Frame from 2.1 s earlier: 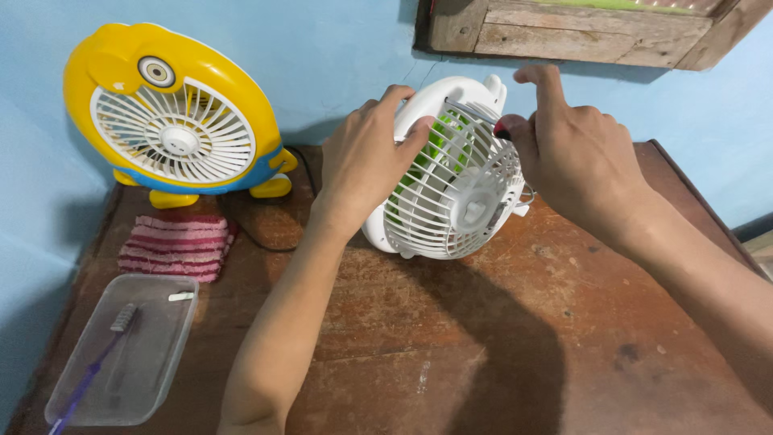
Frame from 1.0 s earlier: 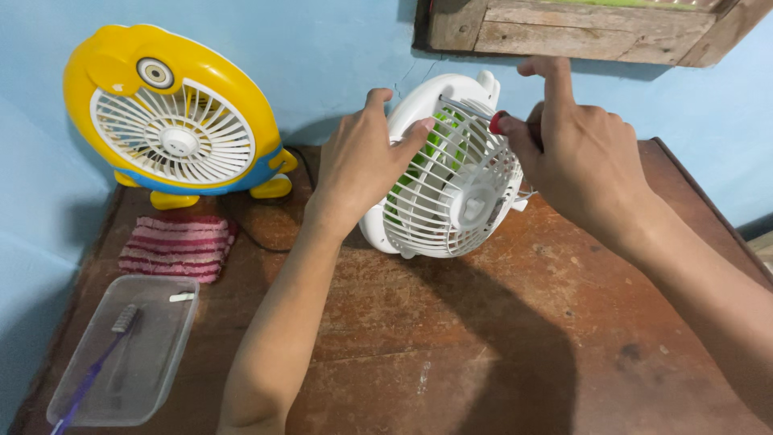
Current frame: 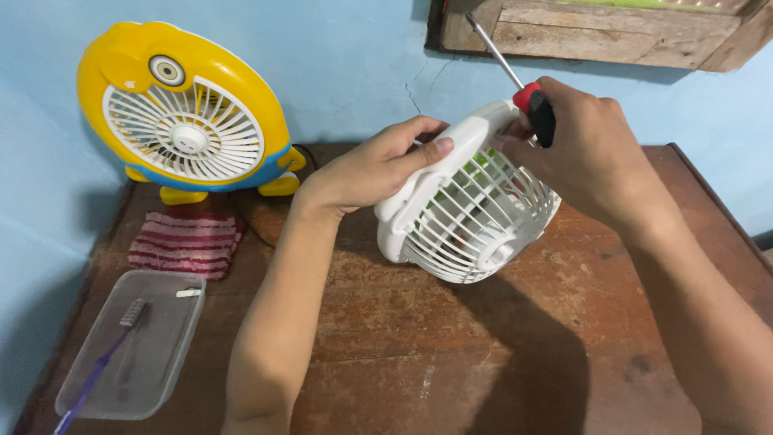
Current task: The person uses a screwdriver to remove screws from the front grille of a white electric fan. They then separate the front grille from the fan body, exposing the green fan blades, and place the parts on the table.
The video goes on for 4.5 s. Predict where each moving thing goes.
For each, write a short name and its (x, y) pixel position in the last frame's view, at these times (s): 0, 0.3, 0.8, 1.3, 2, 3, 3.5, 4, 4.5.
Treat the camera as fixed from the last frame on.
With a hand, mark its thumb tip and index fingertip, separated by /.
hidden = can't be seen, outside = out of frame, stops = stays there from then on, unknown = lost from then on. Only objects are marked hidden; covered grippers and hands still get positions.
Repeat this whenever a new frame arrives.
white electric fan with green blades: (465, 193) (460, 199) (449, 206) (447, 205) (448, 208) (453, 188) (426, 181) (412, 173) (414, 197)
red and black screwdriver: (527, 97) (531, 120) (511, 159) (510, 165) (510, 165) (597, 123) (540, 104) (518, 115) (515, 114)
left hand: (447, 145)/(455, 143) (454, 152)/(463, 137) (488, 208)/(454, 163) (470, 196)/(454, 166) (477, 204)/(460, 171) (422, 179)/(434, 125) (366, 151)/(381, 115) (344, 147)/(360, 115) (342, 164)/(342, 166)
right hand: (502, 145)/(526, 123) (516, 176)/(532, 146) (492, 207)/(515, 175) (490, 217)/(506, 177) (489, 215)/(506, 173) (541, 153)/(556, 133) (519, 118)/(513, 118) (493, 129)/(492, 111) (480, 131)/(483, 119)

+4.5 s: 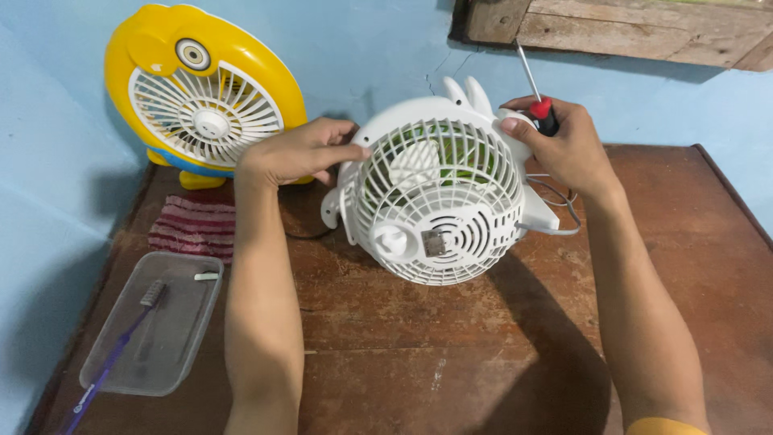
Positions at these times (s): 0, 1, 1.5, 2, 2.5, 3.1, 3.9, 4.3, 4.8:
red and black screwdriver: (541, 108) (504, 145) (479, 145) (480, 132) (471, 135) (473, 123) (472, 122) (474, 128) (468, 129)
left hand: (366, 151)/(365, 154) (421, 122)/(417, 113) (432, 125)/(420, 111) (436, 124)/(432, 110) (433, 123)/(425, 114) (426, 122)/(417, 112) (430, 122)/(428, 109) stops
right hand: (505, 123)/(508, 112) (511, 163)/(514, 125) (490, 155)/(491, 131) (487, 129)/(531, 162) (464, 152)/(484, 114) (487, 142)/(518, 107) (490, 149)/(526, 104) (482, 163)/(513, 132) (491, 168)/(508, 141)

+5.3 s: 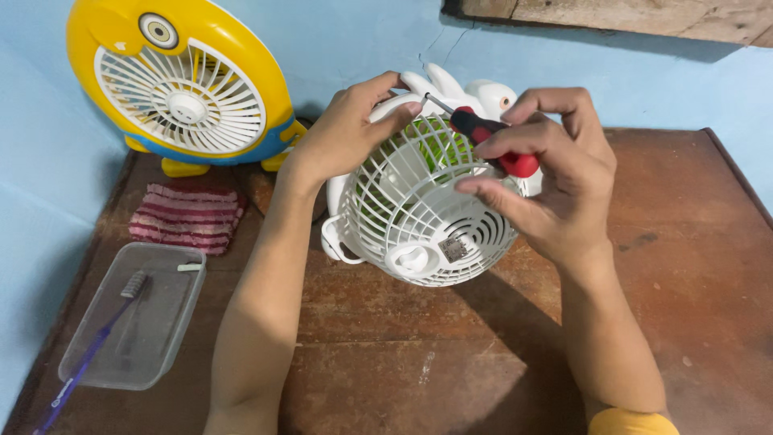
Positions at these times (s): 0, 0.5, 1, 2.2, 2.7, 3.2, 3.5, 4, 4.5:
white electric fan with green blades: (425, 184) (430, 185) (429, 188) (428, 190) (441, 163) (449, 160) stops
red and black screwdriver: (465, 120) (469, 122) (472, 115) (479, 115) (510, 129) (518, 125) (519, 127) (521, 134) (529, 138)
left hand: (421, 107)/(420, 92) (423, 110)/(420, 97) (427, 108)/(423, 96) (427, 110)/(425, 98) (443, 100)/(433, 77) (445, 104)/(426, 74) (446, 108)/(429, 75) (450, 111)/(432, 73) (453, 114)/(435, 73)
right hand: (460, 181)/(487, 137) (463, 179)/(491, 133) (487, 160)/(512, 122) (503, 153)/(518, 130) (532, 149)/(537, 138) (537, 131)/(543, 159) (521, 143)/(530, 137) (529, 129)/(536, 149) (510, 150)/(552, 141)

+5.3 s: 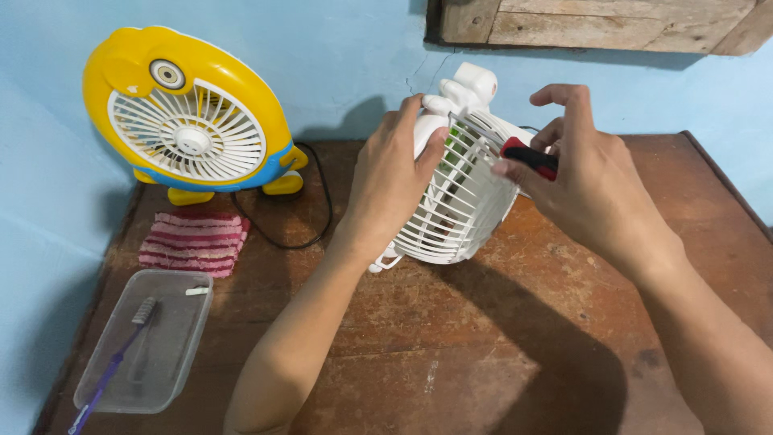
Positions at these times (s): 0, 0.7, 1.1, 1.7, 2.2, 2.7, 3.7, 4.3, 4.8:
white electric fan with green blades: (447, 175) (448, 177) (449, 178) (447, 180) (458, 199) (455, 200) (458, 199) (458, 190) (455, 190)
red and black screwdriver: (512, 149) (512, 147) (510, 152) (526, 165) (537, 140) (529, 169) (538, 180) (489, 387) (504, 321)
left hand: (444, 131)/(428, 101) (444, 130)/(427, 95) (443, 133)/(431, 99) (448, 125)/(434, 103) (466, 169)/(461, 133) (474, 194)/(464, 148) (485, 212)/(474, 158) (466, 189)/(462, 144) (461, 190)/(460, 147)
right hand: (504, 167)/(541, 108) (526, 133)/(536, 103) (521, 146)/(530, 154) (516, 179)/(538, 168) (495, 180)/(527, 170) (486, 205)/(523, 177) (497, 203)/(528, 191) (489, 420)/(480, 384) (491, 351)/(493, 346)

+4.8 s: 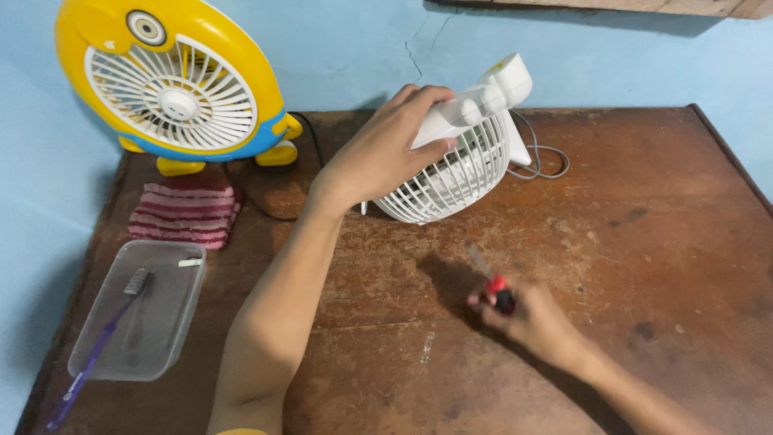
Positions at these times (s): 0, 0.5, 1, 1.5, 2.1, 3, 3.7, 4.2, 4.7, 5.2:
white electric fan with green blades: (447, 149) (449, 152) (439, 159) (454, 174) (431, 159) (413, 160) (406, 163) (404, 154) (425, 175) (413, 185)
red and black screwdriver: (496, 285) (486, 204) (164, 166) (85, 186) (46, 215) (603, 48) (528, 75) (539, 73) (530, 80) (501, 72)
left hand: (452, 148)/(451, 103) (445, 163)/(457, 110) (436, 155)/(443, 110) (477, 158)/(479, 122) (451, 142)/(457, 102) (402, 112)/(410, 79) (378, 107)/(382, 65) (387, 124)/(394, 68) (369, 117)/(390, 85) (389, 117)/(379, 69)
right hand: (484, 314)/(485, 309) (444, 227)/(467, 229) (158, 225)/(175, 202) (114, 238)/(113, 214) (76, 263)/(79, 237) (538, 68)/(563, 89) (489, 96)/(510, 102) (491, 106)/(520, 101) (495, 107)/(518, 114) (464, 115)/(497, 114)

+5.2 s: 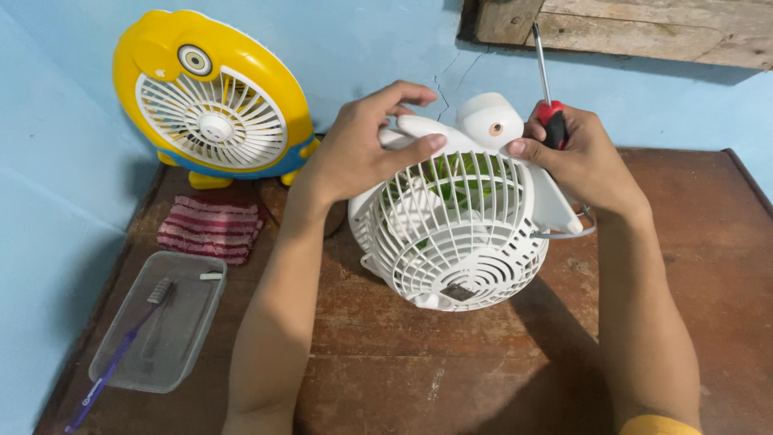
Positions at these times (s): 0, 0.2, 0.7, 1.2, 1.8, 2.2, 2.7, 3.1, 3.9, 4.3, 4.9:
red and black screwdriver: (550, 111) (544, 107) (581, 133) (583, 160) (561, 153) (568, 154) (565, 149) (557, 145) (546, 138) (546, 137) (538, 133)
left hand: (440, 147)/(433, 101) (463, 157)/(451, 106) (457, 134)/(443, 118) (453, 141)/(444, 92) (471, 150)/(466, 100) (474, 153)/(471, 108) (472, 150)/(467, 106) (472, 146)/(465, 103) (461, 140)/(455, 99) (456, 142)/(452, 101) (452, 135)/(454, 108)
right hand: (510, 149)/(542, 150) (505, 139)/(533, 146) (592, 149)/(597, 134) (597, 188)/(608, 155) (572, 166)/(583, 145) (582, 163)/(603, 172) (578, 153)/(604, 157) (565, 151)/(599, 122) (559, 131)/(591, 149) (556, 135)/(591, 159) (544, 146)/(550, 116)

